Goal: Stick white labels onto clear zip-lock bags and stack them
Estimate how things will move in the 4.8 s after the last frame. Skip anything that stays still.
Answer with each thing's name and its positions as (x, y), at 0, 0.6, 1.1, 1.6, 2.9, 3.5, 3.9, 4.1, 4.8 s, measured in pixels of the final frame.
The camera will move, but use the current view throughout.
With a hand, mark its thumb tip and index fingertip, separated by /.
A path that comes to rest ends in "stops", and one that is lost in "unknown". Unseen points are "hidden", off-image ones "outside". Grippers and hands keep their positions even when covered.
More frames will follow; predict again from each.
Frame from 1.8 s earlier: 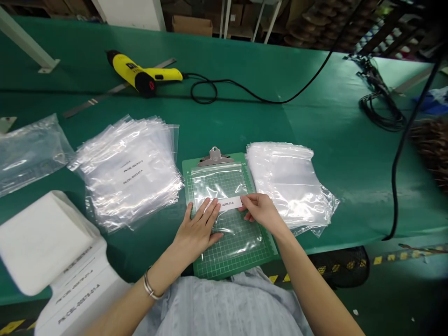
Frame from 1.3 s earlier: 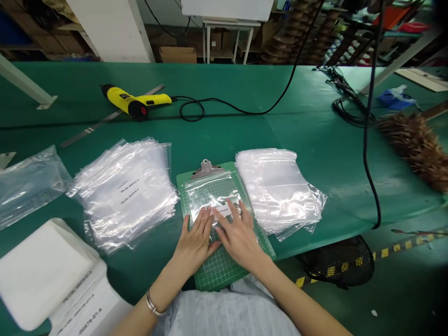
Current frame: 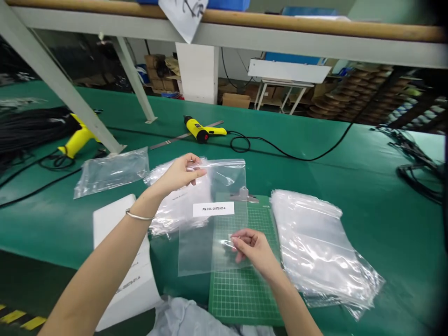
clear zip-lock bag: (212, 217) (185, 196) stops
white printed label: (214, 209) (184, 192) stops
clear zip-lock bag: (315, 245) (315, 245) (315, 245) (315, 245) (315, 245) (315, 245) (314, 241) (313, 241) (246, 256)
white printed label: hidden hidden hidden (113, 296) (127, 282) (291, 256) (361, 282) (362, 281) (317, 260)
folded strip of label backing paper: (130, 280) (130, 280) (130, 280) (119, 290) (110, 276) hidden hidden hidden (122, 275)
left hand: (208, 170)/(199, 166) (177, 172)/(169, 158) (155, 201)/(155, 191) (104, 301)/(97, 290) (158, 300)/(164, 283) (288, 248)/(282, 254) (305, 220)/(301, 208) (298, 215)/(301, 210) (236, 226)/(236, 212)
right hand: (231, 236)/(231, 240) (217, 235)/(216, 222) (222, 251)/(219, 243) (137, 298)/(138, 292) (160, 283)/(153, 274) (314, 258)/(303, 251) (390, 298)/(376, 294) (392, 300)/(378, 294) (336, 271)/(336, 269)

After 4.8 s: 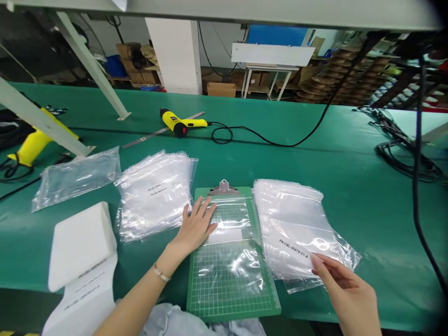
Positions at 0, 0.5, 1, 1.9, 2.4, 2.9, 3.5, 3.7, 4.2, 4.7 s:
clear zip-lock bag: (227, 252) (227, 248) stops
white printed label: (295, 249) (282, 250) (236, 251) (233, 257) (234, 256) (237, 255) (237, 257) (236, 258) (237, 256) (224, 237)
left hand: (215, 223)/(216, 208) (211, 229)/(207, 197) (210, 236)/(206, 199) unknown
right hand: (311, 259)/(313, 257) (296, 256)/(300, 254) (248, 251)/(249, 252) (245, 254)/(246, 255) (247, 254)/(248, 255) (249, 255)/(251, 255) (250, 257)/(251, 256) (249, 257)/(251, 257) (250, 254)/(251, 255) (237, 230)/(239, 234)

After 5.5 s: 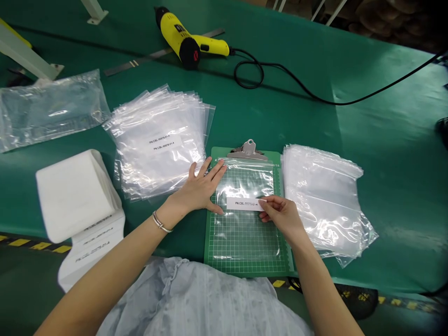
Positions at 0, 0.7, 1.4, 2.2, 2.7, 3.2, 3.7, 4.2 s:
white printed label: (246, 204) (246, 204) (263, 212) (245, 205) stops
right hand: (256, 201)/(258, 202) (258, 201)/(258, 202) (274, 208)/(272, 207) (257, 200)/(257, 201) stops

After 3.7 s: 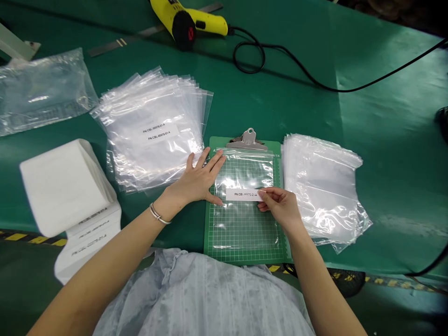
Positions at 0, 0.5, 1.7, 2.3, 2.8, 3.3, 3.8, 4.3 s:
clear zip-lock bag: (245, 200) (244, 201) (246, 201) (246, 201) (245, 205) (188, 163) (157, 139) (139, 143)
white printed label: (244, 195) (244, 195) (250, 196) (248, 197) (247, 197) (188, 153) (154, 132) (135, 135)
folded strip of label backing paper: (88, 240) (88, 240) (88, 240) (88, 240) (88, 240) (88, 240) (88, 240) (102, 242)
left hand: (223, 203)/(225, 156) (223, 203)/(225, 156) (235, 221)/(242, 198) (236, 222)/(238, 198) (234, 184)/(233, 167) (157, 116)/(159, 115) (165, 145)/(165, 127) (43, 248)/(32, 240)
right hand: (257, 190)/(256, 192) (256, 190)/(256, 193) (280, 183)/(269, 180) (244, 211)/(241, 191) (256, 211)/(265, 192) (277, 212)/(278, 192) (274, 208)/(272, 191) (162, 241)/(162, 214)

